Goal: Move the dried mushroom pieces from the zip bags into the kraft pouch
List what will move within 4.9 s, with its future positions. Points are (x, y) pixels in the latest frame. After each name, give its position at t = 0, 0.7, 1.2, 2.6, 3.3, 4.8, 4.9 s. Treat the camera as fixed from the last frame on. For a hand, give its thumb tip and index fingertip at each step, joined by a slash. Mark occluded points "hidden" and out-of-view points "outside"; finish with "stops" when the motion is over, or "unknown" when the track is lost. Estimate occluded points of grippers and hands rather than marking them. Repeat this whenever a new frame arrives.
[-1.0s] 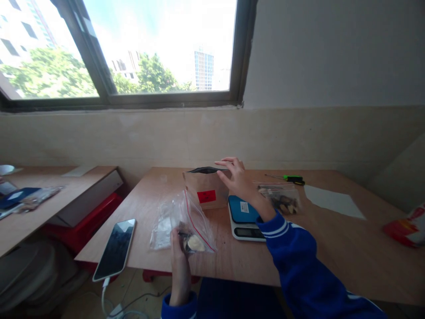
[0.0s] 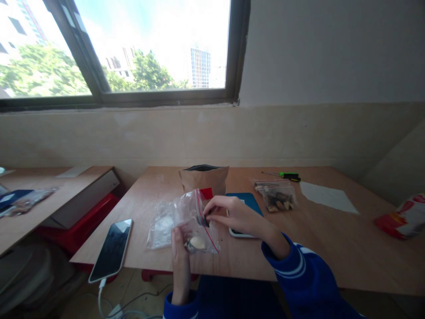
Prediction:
clear zip bag with red seal: (196, 224) (192, 223) (192, 224) (166, 221) (168, 223) (175, 223) (175, 223)
clear zip bag with red seal: (276, 195) (276, 195) (276, 195) (276, 195) (276, 195) (241, 253) (246, 254)
pale dried mushroom slice: (201, 245) (193, 242) (194, 241) (216, 177) hidden hidden hidden
right hand: (208, 216)/(205, 216) (209, 175)/(200, 168) (212, 216)/(206, 225) (215, 184)/(211, 172) (212, 176)/(202, 173) (253, 263)/(231, 259) (257, 265)/(234, 261)

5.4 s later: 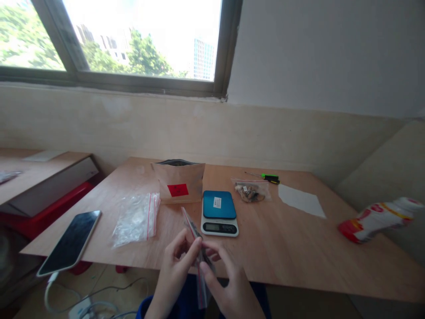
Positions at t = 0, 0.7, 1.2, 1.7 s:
clear zip bag with red seal: (199, 255) (190, 252) (183, 247) (220, 245)
left hand: (201, 241)/(194, 255) (200, 247)/(188, 264) (199, 250)/(187, 270) (190, 250)/(195, 263)
right hand: (205, 262)/(199, 245) (201, 259)/(193, 266) (201, 256)/(194, 270) (244, 231)/(236, 232)

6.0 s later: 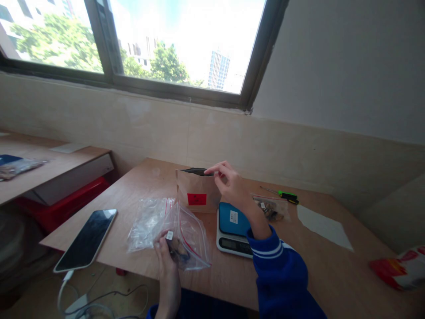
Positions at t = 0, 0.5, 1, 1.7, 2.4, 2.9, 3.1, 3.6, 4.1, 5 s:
clear zip bag with red seal: hidden (191, 241) (185, 243) (182, 240) (186, 240) (184, 240) (169, 234) (152, 219) (153, 225) (155, 225)
dark dried mushroom piece: hidden hidden (190, 250) (214, 163) hidden hidden hidden hidden hidden hidden
small dried mushroom piece: hidden hidden hidden (178, 256) (181, 254) (179, 254) (198, 207) hidden hidden hidden
right hand: (217, 175)/(205, 175) (187, 265)/(172, 245) (189, 262)/(186, 253) (211, 168)/(219, 159) (201, 225)/(195, 228) (181, 254)/(170, 253) (202, 208)/(203, 207) (216, 174)/(213, 169) (259, 211)/(266, 206) (264, 220)/(276, 212)

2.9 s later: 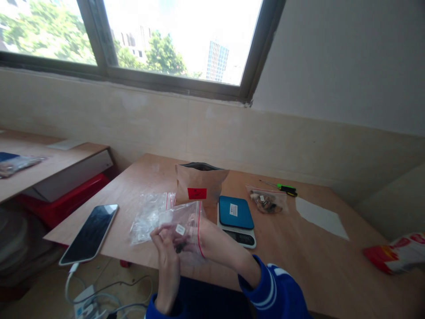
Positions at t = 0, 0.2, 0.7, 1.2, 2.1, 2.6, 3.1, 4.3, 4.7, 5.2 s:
clear zip bag with red seal: (186, 232) (170, 226) (154, 212) (154, 218) stops
clear zip bag with red seal: (267, 199) (267, 199) (267, 199) (267, 199) (274, 203) (286, 235) (242, 272) (233, 265) (243, 259) (242, 255)
small dried mushroom piece: (181, 245) (198, 200) hidden hidden hidden hidden hidden hidden hidden hidden
left hand: (165, 228)/(168, 227) (148, 216)/(148, 220) (154, 198)/(139, 188) (171, 222)/(170, 211) (204, 240)/(210, 242) (239, 257)/(245, 268) (235, 252)/(239, 260) (240, 268)/(228, 286) (226, 254)/(220, 277) (210, 238)/(219, 248)
right hand: (183, 246)/(173, 245) (202, 201)/(203, 200) (216, 168)/(213, 163) (258, 203)/(265, 199) (264, 212)/(275, 205) (301, 249)/(290, 238) (262, 293)/(255, 290) (242, 253)/(242, 261) (262, 246)/(262, 254) (271, 241)/(268, 248)

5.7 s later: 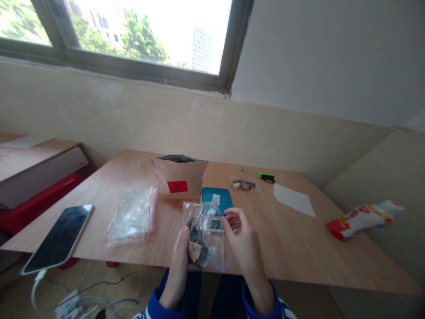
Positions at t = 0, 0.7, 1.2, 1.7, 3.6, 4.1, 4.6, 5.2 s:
clear zip bag with red seal: (205, 237) (192, 234) (185, 232) (182, 233) hidden hidden hidden (168, 225)
large dark dried mushroom piece: hidden (198, 233) (202, 149) (180, 159) hidden hidden hidden hidden
dark dried mushroom slice: hidden hidden hidden hidden (191, 207) (186, 159) (185, 158) hidden
right hand: (225, 217)/(225, 215) (192, 231)/(193, 228) (202, 148)/(207, 147) (183, 165)/(180, 161) (188, 207)/(184, 204) (187, 157)/(179, 154) (184, 160)/(180, 153) (184, 202)/(179, 213)

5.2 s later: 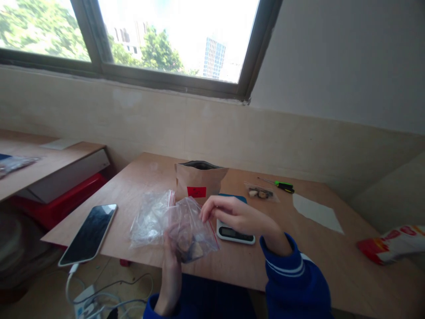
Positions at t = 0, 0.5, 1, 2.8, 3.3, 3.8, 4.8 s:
clear zip bag with red seal: (189, 230) (194, 238) (190, 234) (190, 240) (179, 231) (163, 216) (156, 220)
brown dried mushroom piece: hidden (192, 243) (203, 233) hidden hidden hidden hidden
left hand: (168, 232)/(182, 223) (174, 234)/(186, 226) (168, 232)/(181, 224) (166, 232)/(180, 224) (152, 231)/(160, 218) (143, 210)/(140, 206) (170, 217)/(166, 206)
right hand: (212, 210)/(207, 221) (192, 255)/(181, 241) (196, 247)/(193, 241) unknown

